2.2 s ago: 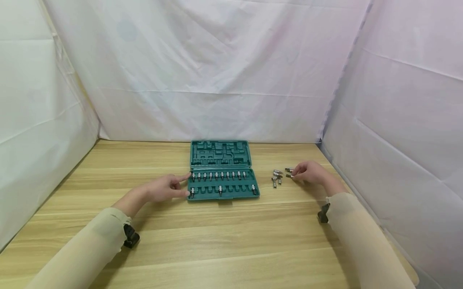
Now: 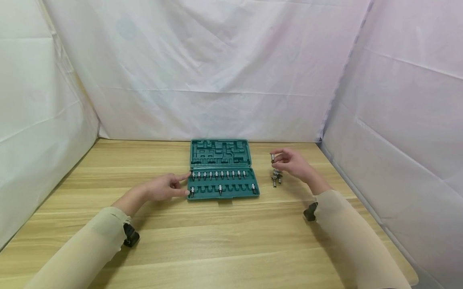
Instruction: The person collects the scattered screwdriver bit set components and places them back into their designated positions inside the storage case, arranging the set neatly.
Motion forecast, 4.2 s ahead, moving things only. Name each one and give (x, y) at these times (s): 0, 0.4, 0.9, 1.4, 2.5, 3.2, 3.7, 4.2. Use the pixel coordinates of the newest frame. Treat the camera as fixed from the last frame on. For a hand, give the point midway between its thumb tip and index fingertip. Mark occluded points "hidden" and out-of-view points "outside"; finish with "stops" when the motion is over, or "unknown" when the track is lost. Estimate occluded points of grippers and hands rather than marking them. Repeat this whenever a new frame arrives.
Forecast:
silver socket screwdriver bit: (273, 158) (260, 161) (251, 171) stops
right hand: (273, 160) (260, 163) (250, 173) (250, 173) (250, 174) (255, 167) (280, 163) (296, 169)

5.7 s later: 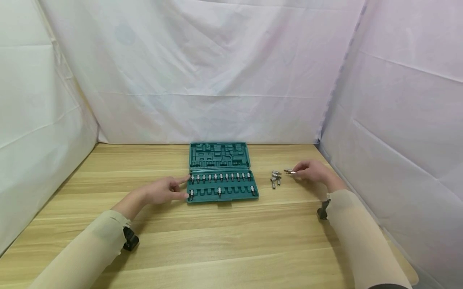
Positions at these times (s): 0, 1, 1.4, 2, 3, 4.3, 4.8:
silver socket screwdriver bit: (292, 173) (267, 164) (250, 163) (219, 169) (198, 188) (199, 193) (199, 193)
right hand: (295, 175) (268, 161) (251, 162) (219, 170) (197, 189) stops

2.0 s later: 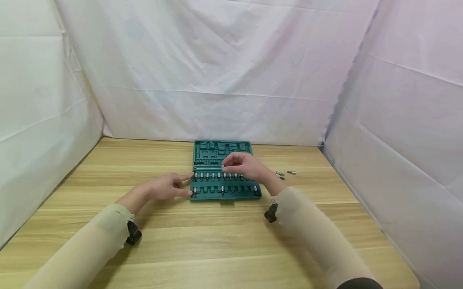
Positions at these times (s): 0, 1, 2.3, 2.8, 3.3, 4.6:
silver socket screwdriver bit: (223, 168) (201, 186) (202, 191) stops
right hand: (223, 168) (200, 187) (201, 189) (200, 188) (199, 189) (226, 175)

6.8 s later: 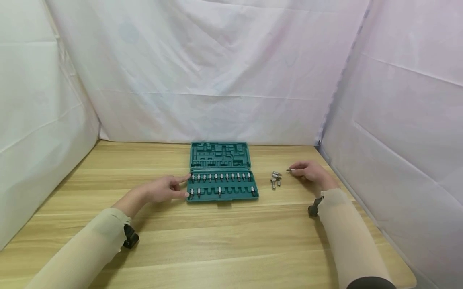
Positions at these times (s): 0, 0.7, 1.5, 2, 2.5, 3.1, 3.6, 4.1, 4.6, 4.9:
slim silver screwdriver bit: (290, 169) (269, 160) (236, 163) (215, 176) (206, 188) (205, 191) stops
right hand: (292, 171) (271, 159) (235, 166) (215, 177) (205, 188) (206, 190) (204, 190) (204, 191) (207, 187) (215, 182)

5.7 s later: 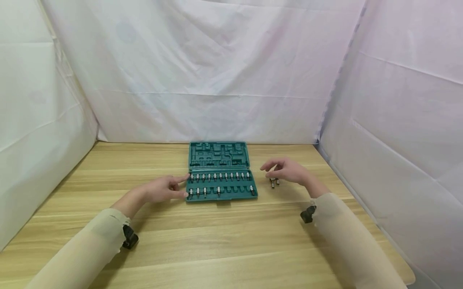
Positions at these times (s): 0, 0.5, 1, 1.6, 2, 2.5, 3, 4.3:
silver socket screwdriver bit: (278, 182) (278, 182) (279, 182) (279, 183) (279, 184) (268, 177) (253, 179) (214, 187)
right hand: (265, 173) (281, 183) (284, 184) (282, 185) (281, 186) (268, 179) (253, 179) (212, 187)

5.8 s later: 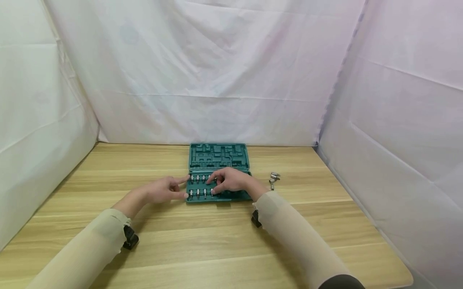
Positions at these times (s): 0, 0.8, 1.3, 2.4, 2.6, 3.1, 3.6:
right hand: (208, 189) (208, 189) (208, 189) (259, 178) (270, 181) (276, 187) (274, 190)

